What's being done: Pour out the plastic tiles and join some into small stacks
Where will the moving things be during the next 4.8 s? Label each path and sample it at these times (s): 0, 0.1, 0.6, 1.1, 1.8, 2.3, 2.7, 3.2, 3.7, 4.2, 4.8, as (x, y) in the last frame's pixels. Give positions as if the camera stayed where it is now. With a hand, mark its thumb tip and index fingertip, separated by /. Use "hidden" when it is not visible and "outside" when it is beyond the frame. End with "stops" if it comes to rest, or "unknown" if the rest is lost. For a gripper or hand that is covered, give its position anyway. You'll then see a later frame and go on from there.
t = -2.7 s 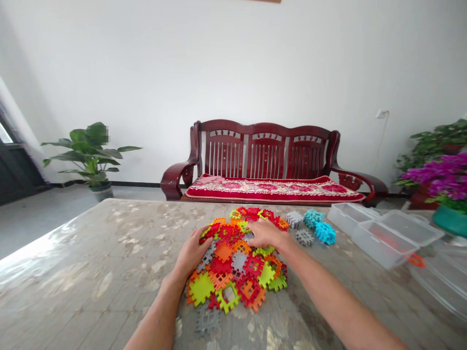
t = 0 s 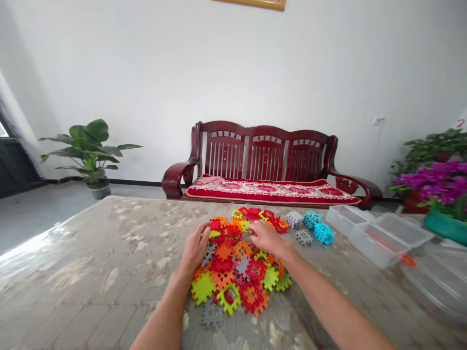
gray plastic tile: hidden (251, 235) (279, 239) (279, 238) (306, 234) stops
left hand: (210, 228)/(213, 224) (210, 229)/(213, 225) (210, 231)/(213, 228) (210, 231)/(212, 230) (210, 231)/(211, 231) (210, 232)/(211, 231) (207, 230)/(210, 227) (214, 241)/(214, 232) (213, 228)/(212, 226) (221, 207)/(231, 209) (196, 238)/(200, 232)

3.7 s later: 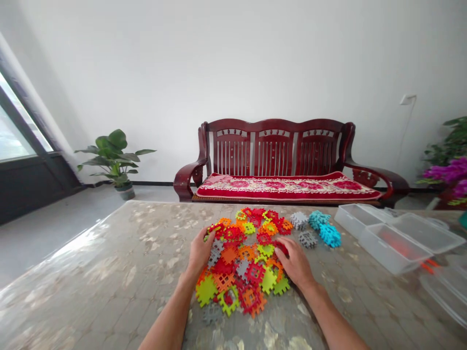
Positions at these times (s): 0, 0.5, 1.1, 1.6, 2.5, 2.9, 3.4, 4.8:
gray plastic tile: (217, 246) (217, 246) (217, 246) (228, 238) (300, 217) stops
gray plastic window tile: (213, 258) (213, 258) (213, 258) (213, 258) (213, 258) (213, 258) (212, 257) (269, 235)
left hand: (214, 231)/(215, 228) (220, 212)/(231, 213) (201, 239)/(205, 233) stops
right hand: (278, 248)/(276, 240) (281, 246)/(277, 241) (237, 253)/(231, 239) (229, 250)/(229, 238) (304, 219)/(309, 209) (274, 234)/(271, 227) (218, 265)/(214, 254) (280, 238)/(268, 225)

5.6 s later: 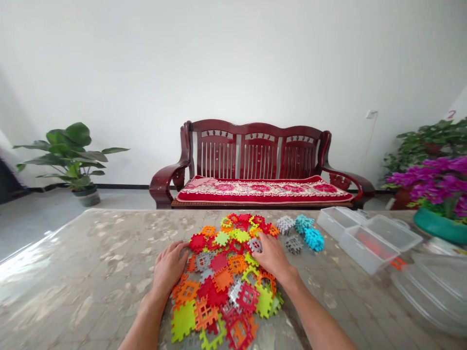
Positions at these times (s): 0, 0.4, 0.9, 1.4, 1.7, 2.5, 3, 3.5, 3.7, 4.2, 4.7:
gray plastic window tile: (255, 245) (282, 223) stops
gray plastic window tile: (204, 261) (204, 261) (204, 261) (204, 261) (202, 261) (247, 239) (264, 242) (260, 244) (264, 242) (295, 241) (295, 243)
right hand: (257, 253)/(256, 237) (282, 231)/(283, 215) (288, 223)/(290, 211) (231, 251)/(226, 247) (199, 266)/(201, 258) (252, 230)/(246, 230) (269, 250)/(262, 233) (265, 254)/(259, 237) (267, 251)/(263, 235) (295, 247)/(302, 238) (293, 246)/(302, 242)

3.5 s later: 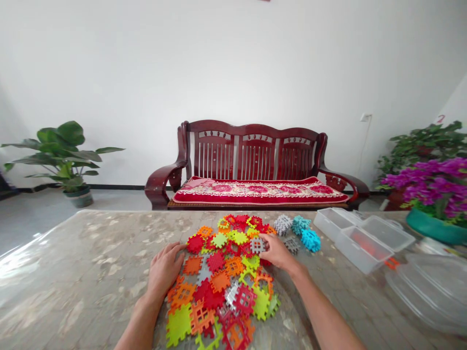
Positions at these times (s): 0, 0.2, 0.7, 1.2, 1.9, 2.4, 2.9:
gray plastic window tile: (258, 245) (261, 243) (292, 242) (293, 244) (284, 223) stops
right hand: (263, 255)/(257, 238) (265, 252)/(261, 236) (293, 248)/(299, 239) (291, 247)/(299, 243) (285, 222)/(293, 218) (230, 255)/(220, 248) (230, 258)/(222, 262)

